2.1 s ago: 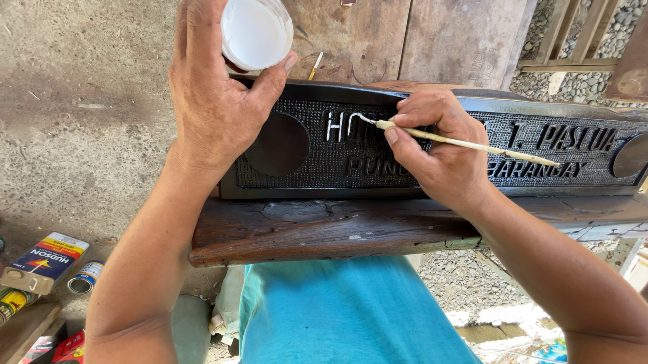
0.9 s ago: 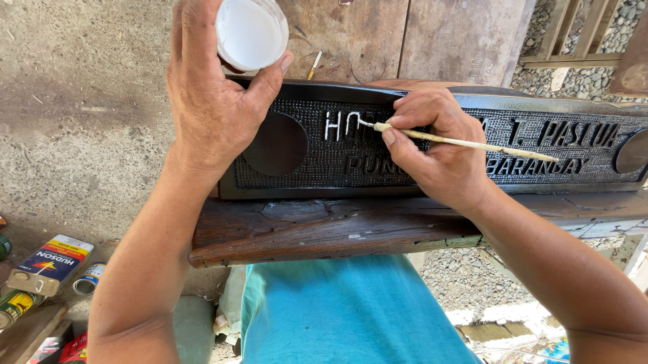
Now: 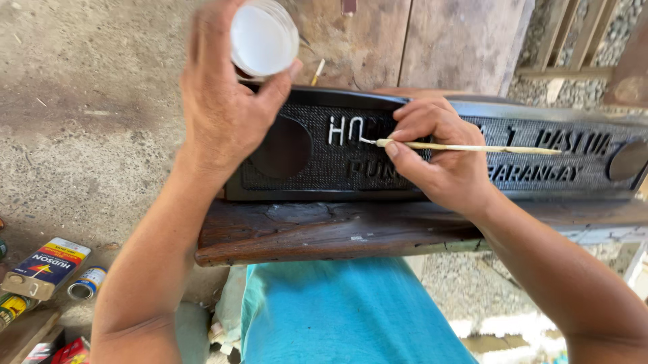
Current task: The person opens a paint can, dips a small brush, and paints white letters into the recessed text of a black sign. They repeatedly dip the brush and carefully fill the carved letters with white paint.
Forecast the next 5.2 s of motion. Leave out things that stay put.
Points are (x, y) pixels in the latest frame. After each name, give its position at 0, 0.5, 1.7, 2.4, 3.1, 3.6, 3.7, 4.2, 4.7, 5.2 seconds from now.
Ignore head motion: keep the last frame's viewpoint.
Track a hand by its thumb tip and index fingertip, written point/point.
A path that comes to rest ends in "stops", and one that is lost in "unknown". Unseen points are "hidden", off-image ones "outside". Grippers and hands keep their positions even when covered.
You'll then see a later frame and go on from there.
small plastic cup of white paint: (263, 39) (302, 55) (294, 48) (265, 40) stops
thin paintbrush with pale handle: (461, 148) (422, 49) (449, 44) (463, 140) (449, 154) stops
left hand: (298, 63)/(249, 4) (310, 75)/(286, 2) (308, 74)/outside (296, 66)/(242, 5) (292, 69)/(244, 13) (293, 67)/(243, 14) (289, 70)/(243, 12) (290, 70)/(243, 13) (294, 70)/(240, 11) (286, 76)/(241, 10)
right hand: (392, 144)/(403, 140) (336, 60)/(345, 46) (369, 56)/(371, 37) (394, 139)/(407, 133) (381, 148)/(395, 142) (379, 150)/(393, 144) (377, 148)/(392, 142) (377, 150)/(392, 144) stops

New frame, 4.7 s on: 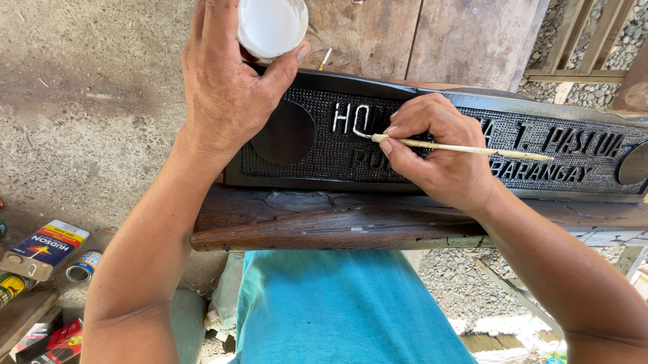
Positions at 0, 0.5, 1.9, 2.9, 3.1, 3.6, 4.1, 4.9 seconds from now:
small plastic cup of white paint: (272, 25) (272, 24) (271, 23) (309, 44) (308, 40) (300, 31) (252, 35) (186, 186)
thin paintbrush with pale handle: (455, 148) (454, 147) (465, 145) (412, 24) (457, 14) (469, 18) (528, 86) (481, 140)
left hand: (300, 54)/outside (291, 60)/outside (297, 54)/outside (320, 67)/outside (325, 67)/outside (324, 56)/outside (287, 66)/outside (239, 181)/(148, 163)
right hand: (386, 142)/(399, 136) (387, 143)/(400, 136) (397, 137)/(411, 135) (331, 47)/(350, 42) (364, 30)/(376, 25) (377, 32)/(388, 16) (475, 75)/(473, 65) (411, 127)/(424, 121)

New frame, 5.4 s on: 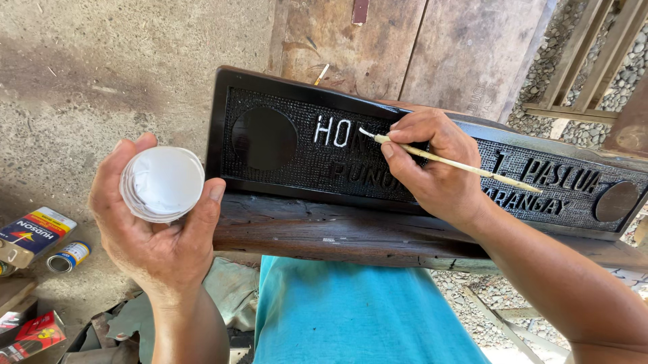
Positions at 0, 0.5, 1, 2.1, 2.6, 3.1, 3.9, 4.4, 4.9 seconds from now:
thin paintbrush with pale handle: (451, 163) (451, 163) (447, 163) (446, 167) (447, 167) (448, 168) (464, 138) (458, 144) (456, 144)
right hand: (386, 144)/(401, 138) (385, 144)/(400, 139) (384, 143)/(399, 137) (381, 152)/(397, 147) (380, 152)/(394, 149) (379, 154)/(392, 151) (394, 130)/(405, 124) (390, 131)/(402, 127) (387, 132)/(401, 128)

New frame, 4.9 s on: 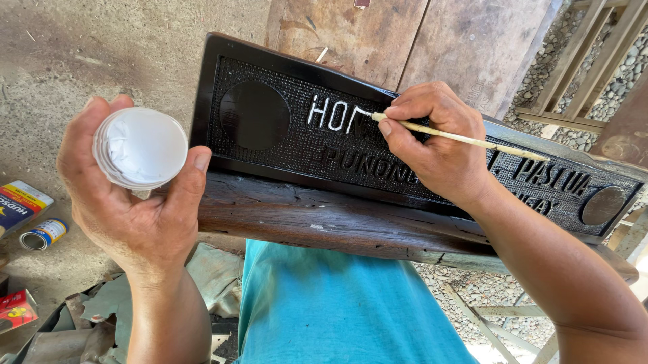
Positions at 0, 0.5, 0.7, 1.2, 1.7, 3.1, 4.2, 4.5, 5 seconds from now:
small plastic cup of white paint: (142, 148) (142, 147) (143, 147) (141, 147) (140, 147) (277, 20) (337, 28) (336, 25) (333, 22)
thin paintbrush with pale handle: (454, 136) (455, 139) (452, 140) (454, 143) (454, 144) (515, 107) (483, 26) (494, 31) (480, 51)
left hand: (199, 158)/(101, 125) (201, 160)/(105, 128) (201, 160)/(108, 130) (200, 159)/(107, 127) (198, 159)/(103, 127) (302, 65)/outside (340, 64)/outside (338, 62)/outside (335, 59)/outside
right hand: (384, 121)/(399, 116) (388, 124)/(401, 119) (385, 125)/(399, 119) (384, 131)/(397, 129) (384, 133)/(396, 130) (424, 102)/(435, 86) (397, 31)/(402, 27) (413, 31)/(419, 22) (408, 44)/(412, 29)

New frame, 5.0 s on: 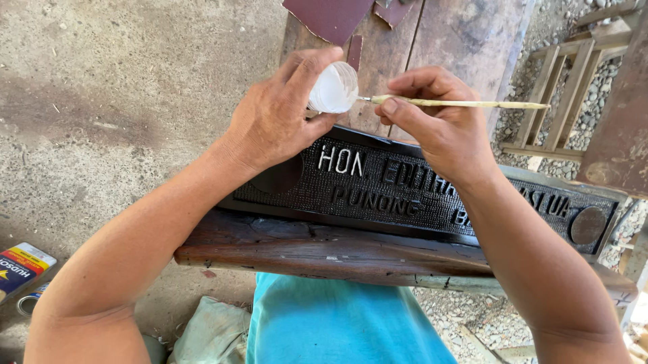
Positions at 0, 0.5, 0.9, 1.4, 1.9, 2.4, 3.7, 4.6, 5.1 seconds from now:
small plastic cup of white paint: (333, 88) (318, 76) (315, 74) (317, 78) (318, 78) (317, 78) (317, 77) (330, 85) (330, 82)
thin paintbrush with pale handle: (454, 103) (460, 187) (449, 189) (447, 190) (447, 189) (445, 191) (444, 192) (434, 87) (447, 75)
left hand: (335, 115)/(338, 51) (331, 104)/(318, 45) (327, 102)/(307, 45) (327, 101)/(308, 55) (327, 102)/(310, 54) (327, 103)/(309, 56) (328, 103)/(309, 53) (329, 110)/(336, 46) (336, 110)/(333, 45)
right hand: (395, 101)/(397, 89) (404, 170)/(414, 164) (392, 172)/(403, 169) (390, 172)/(401, 166) (389, 171)/(399, 167) (386, 176)/(399, 174) (383, 184)/(393, 180) (360, 87)/(372, 82) (381, 79)/(384, 77)

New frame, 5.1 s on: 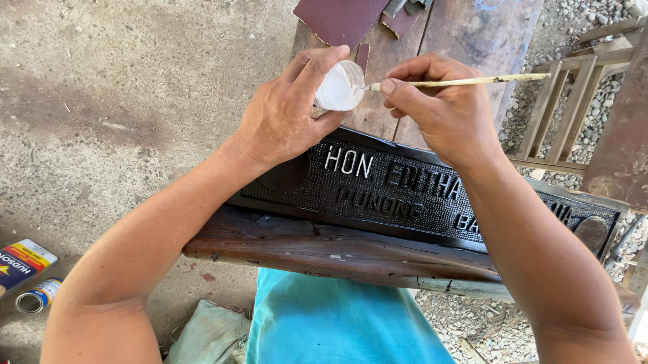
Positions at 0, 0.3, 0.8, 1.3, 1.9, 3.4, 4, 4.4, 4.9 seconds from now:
small plastic cup of white paint: (339, 86) (336, 83) (333, 80) (200, 113) (188, 179) (188, 180) (369, 92) (367, 100) (368, 99)
thin paintbrush with pale handle: (453, 82) (465, 86) (456, 97) (477, 182) (457, 190) (459, 187) (529, 138) (467, 95) (473, 88)
left hand: (344, 113)/(343, 50) (341, 111)/(340, 47) (343, 107)/(337, 43) (236, 145)/(185, 98) (228, 197)/(165, 169) (229, 203)/(165, 167) (378, 116)/(391, 62) (368, 122)/(383, 68) (371, 124)/(380, 68)
right hand: (388, 85)/(391, 83) (402, 84)/(402, 78) (397, 95)/(398, 86) (420, 176)/(426, 169) (398, 184)/(409, 180) (401, 183)/(411, 178) (451, 121)/(460, 117) (395, 103)/(409, 98) (404, 98)/(411, 95)

